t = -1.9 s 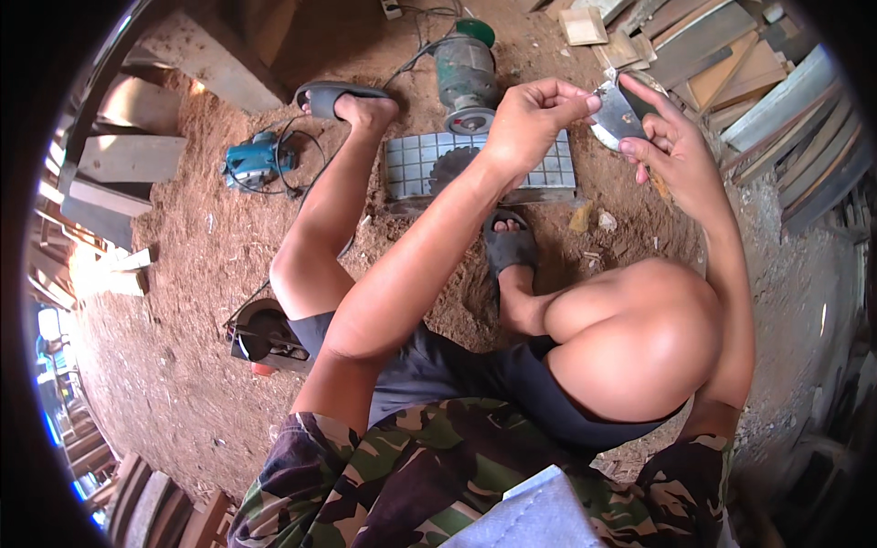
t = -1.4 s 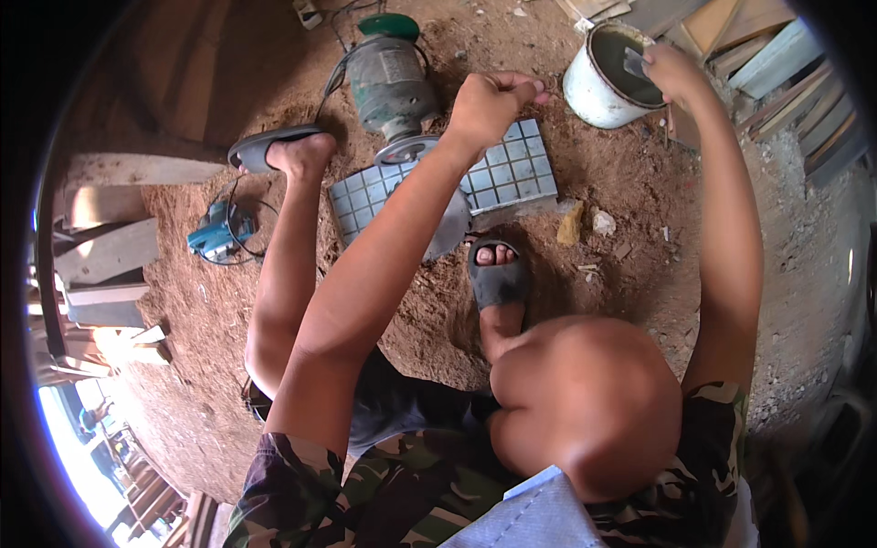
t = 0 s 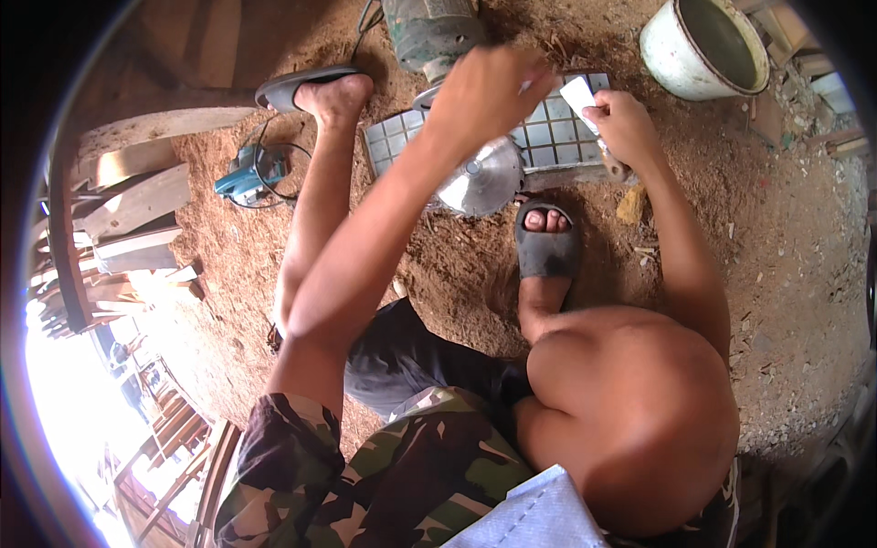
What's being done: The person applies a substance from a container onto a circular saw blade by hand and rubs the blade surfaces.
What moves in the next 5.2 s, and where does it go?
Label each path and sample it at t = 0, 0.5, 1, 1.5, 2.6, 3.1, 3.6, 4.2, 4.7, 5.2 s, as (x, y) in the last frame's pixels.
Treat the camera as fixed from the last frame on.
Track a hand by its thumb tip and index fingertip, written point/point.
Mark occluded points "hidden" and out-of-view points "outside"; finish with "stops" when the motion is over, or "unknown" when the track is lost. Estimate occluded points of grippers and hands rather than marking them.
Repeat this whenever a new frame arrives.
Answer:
circular saw blade: (480, 173) (468, 163) (598, 91) (731, 7) (727, 20) (727, 26) (726, 30) (721, 26) (723, 28) (742, 23)
left hand: (553, 82)/(530, 79) (440, 198)/(445, 200) (558, 127)/(546, 142) outside outside (624, 8)/outside (615, 29)/outside (609, 54)/(598, 18) (610, 69)/(603, 35) (679, 15)/(666, 5)
right hand: (588, 108)/(592, 107) (706, 17)/(710, 19) outside unknown

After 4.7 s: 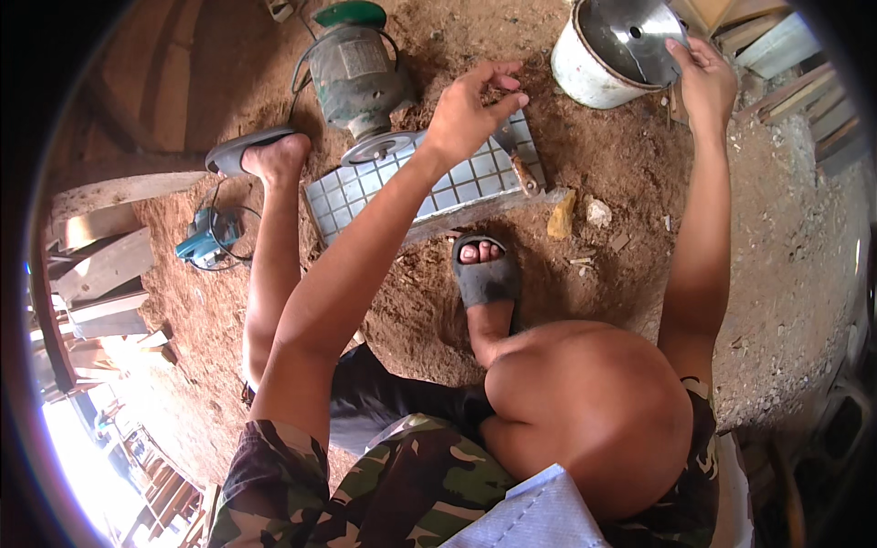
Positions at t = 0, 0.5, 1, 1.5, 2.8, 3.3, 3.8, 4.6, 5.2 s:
circular saw blade: (636, 33) (644, 25) (547, 38) (527, 6) (542, 129) (538, 146) (495, 54) (468, 146) (466, 170)
left hand: (524, 100)/(516, 68) (576, 35)/(566, 27) (479, 53)/(477, 60) outside (478, 81)/(486, 82) (486, 99)/(489, 99) (553, 149)/(555, 112) (378, 176)/(375, 159) (376, 199)/(362, 185)
right hand: (670, 44)/(673, 39) (699, 53)/(697, 49) (631, 28)/(638, 36) outside (562, 52)/(564, 45) (567, 54)/(569, 57) (577, 93)/(567, 50) (584, 101)/(578, 109) (573, 121)/(580, 118)

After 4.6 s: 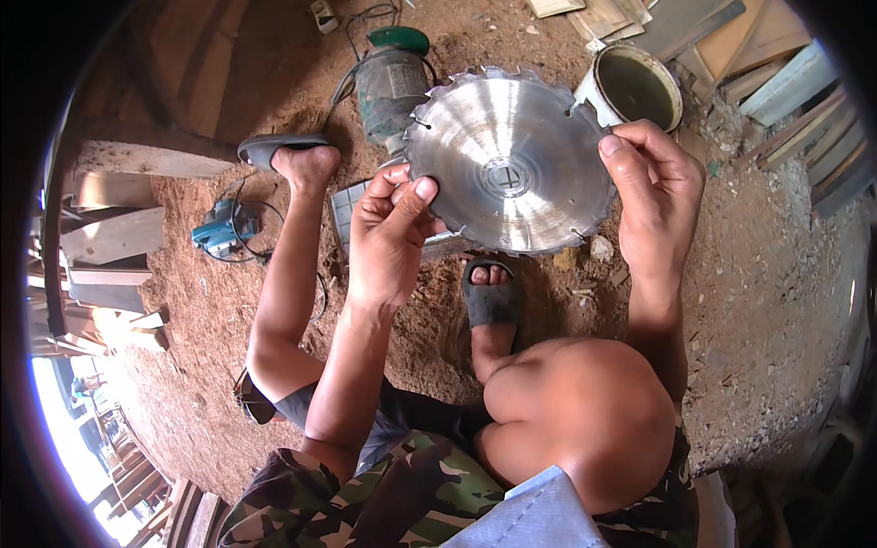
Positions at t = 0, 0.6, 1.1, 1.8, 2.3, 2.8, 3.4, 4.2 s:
circular saw blade: (507, 167) (502, 187) (495, 193) (503, 207) (500, 215) (445, 240) (388, 274) (380, 273)
left hand: (423, 184)/(422, 170) (417, 205)/(406, 191) (410, 209)/(399, 190) (419, 215)/(412, 195) (422, 213)/(423, 206) (390, 228)/(400, 234) (350, 258)/(359, 267) (347, 261)/(355, 268)
right hand: (603, 139)/(598, 145) (593, 155)/(598, 152) (588, 166)/(589, 153) (573, 141)/(572, 139) (560, 136)/(561, 147) (568, 121)/(564, 130) (555, 54)/(564, 77) (451, 162)/(450, 146)

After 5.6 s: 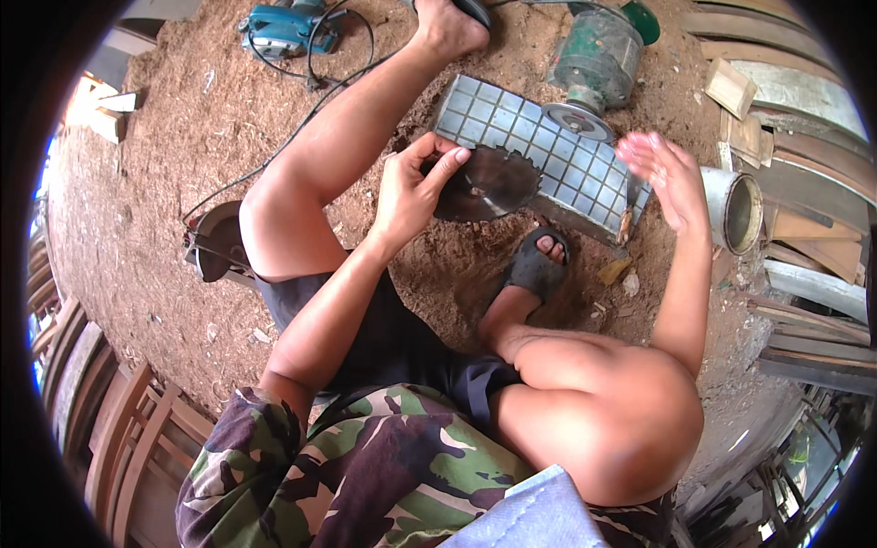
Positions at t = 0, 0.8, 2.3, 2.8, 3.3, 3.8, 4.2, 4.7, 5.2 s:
circular saw blade: (482, 184) (475, 183) (602, 204) (533, 151) (555, 112) (405, 87) (510, 85) (551, 59) (560, 64)
green electric grinder with wheel: (600, 60) (600, 60) (600, 60) (600, 60) (600, 60) (600, 60) (600, 54) (628, 80) (630, 91)
left hand: (463, 154)/(457, 161) (456, 151)/(450, 158) (532, 96)/(529, 107) (449, 98)/(453, 91) outside (474, 3)/(468, 16) (600, 56)/(547, 54) (630, 71)/(573, 39) (643, 77)/(597, 42)
right hand: (653, 137)/(634, 142) (610, 159)/(619, 161) (644, 232)/(646, 221) (697, 224)/(689, 202) (726, 172)/(703, 145) (644, 104)/(651, 96) (643, 29)/(642, 31) (682, 65)/(676, 84) (691, 123)/(678, 137)

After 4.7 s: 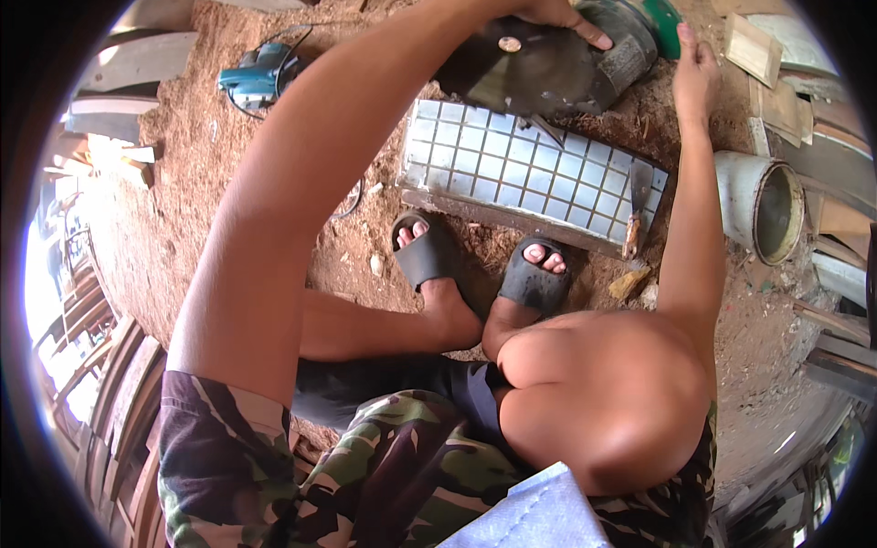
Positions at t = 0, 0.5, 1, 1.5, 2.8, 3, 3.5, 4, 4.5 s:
circular saw blade: (513, 55) (522, 59) (500, 224) (475, 247) (545, 230) (570, 225) (558, 188) stops
green electric grinder with wheel: (617, 58) (620, 72) (601, 86) stops
left hand: (605, 48)/(539, 22) (622, 53)/(564, 20) (469, 119)/(471, 164) (487, 128)/(519, 166) (498, 184)/(502, 187) (506, 185)/(515, 172) (494, 177)/(500, 166) (504, 169)/(505, 143) (504, 168)/(504, 145)
right hand: (680, 26)/(682, 51) (704, 100)/(693, 118) (563, 206)/(550, 188) (518, 237)/(505, 209) (586, 197)/(539, 188) (575, 209)/(524, 189) (588, 167)/(594, 146) (596, 160)/(601, 146) (601, 167)/(608, 152)

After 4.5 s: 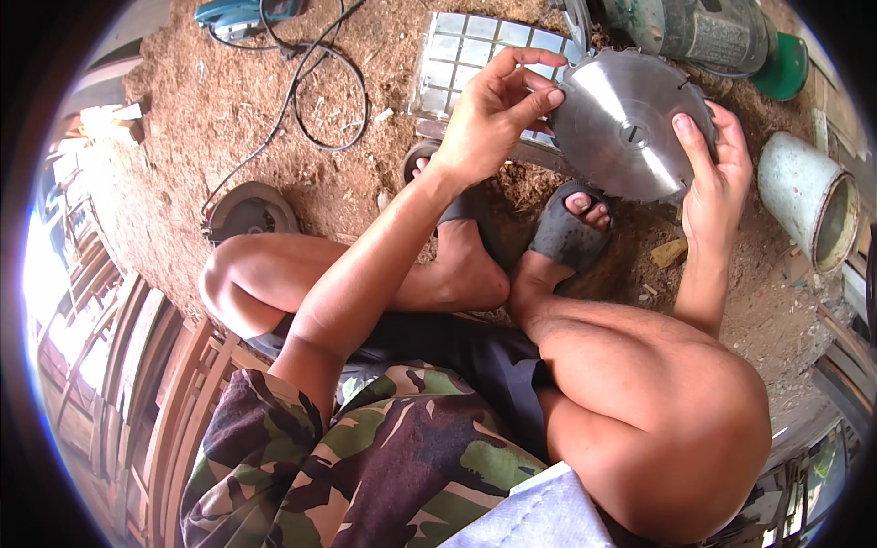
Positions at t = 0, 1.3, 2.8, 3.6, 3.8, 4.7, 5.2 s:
green electric grinder with wheel: (692, 30) (692, 30) (692, 30) (692, 30) (692, 30) (680, 19) (676, 19)
right hand: (682, 119)/(689, 104) (673, 99)/(674, 84) (668, 101)/(671, 87) unknown

